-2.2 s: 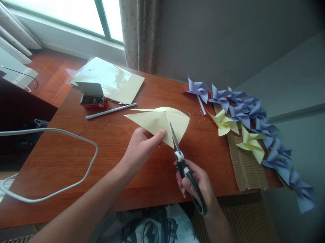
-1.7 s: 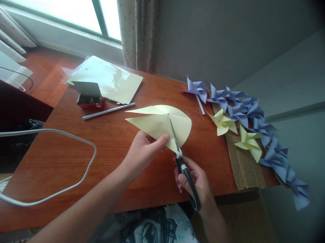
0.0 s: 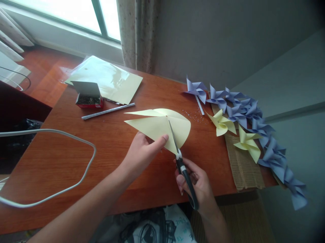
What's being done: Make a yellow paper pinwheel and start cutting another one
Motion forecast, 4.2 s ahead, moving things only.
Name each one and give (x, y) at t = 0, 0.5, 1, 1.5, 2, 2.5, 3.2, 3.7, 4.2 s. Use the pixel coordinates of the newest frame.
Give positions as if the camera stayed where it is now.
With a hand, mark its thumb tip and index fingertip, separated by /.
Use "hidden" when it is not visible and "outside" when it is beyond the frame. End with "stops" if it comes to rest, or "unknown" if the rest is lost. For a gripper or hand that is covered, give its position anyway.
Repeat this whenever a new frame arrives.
left hand: (171, 136)/(168, 137) (169, 132)/(169, 131) (171, 133)/(170, 133) (170, 132)/(169, 131) (170, 133)/(170, 131) (170, 133)/(169, 132) (170, 133)/(169, 131) stops

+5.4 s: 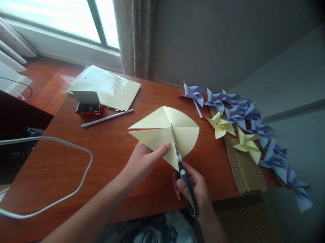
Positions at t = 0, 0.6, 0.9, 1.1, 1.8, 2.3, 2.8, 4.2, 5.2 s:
yellow paper square: (168, 132) (167, 130) (167, 130) (167, 130) (143, 125) (173, 154) (175, 140) (153, 118) (159, 121)
black and white scissors: (182, 169) (181, 170) (181, 169) (181, 170) (183, 179) (211, 141) (218, 138) (192, 168) (182, 171)
left hand: (173, 144)/(175, 141) (173, 142)/(173, 135) (173, 143)/(174, 137) (173, 143)/(174, 140) (150, 126)/(149, 122) (172, 159)/(176, 145) (155, 129)/(167, 140) (163, 135)/(161, 142) (168, 139)/(167, 148)
right hand: (176, 178)/(171, 165) (174, 177)/(171, 163) (174, 177)/(170, 163) (174, 178)/(171, 163) (180, 203)/(176, 170) (210, 149)/(200, 143) (202, 148)/(203, 135) (189, 177)/(184, 162) (180, 184)/(173, 167)

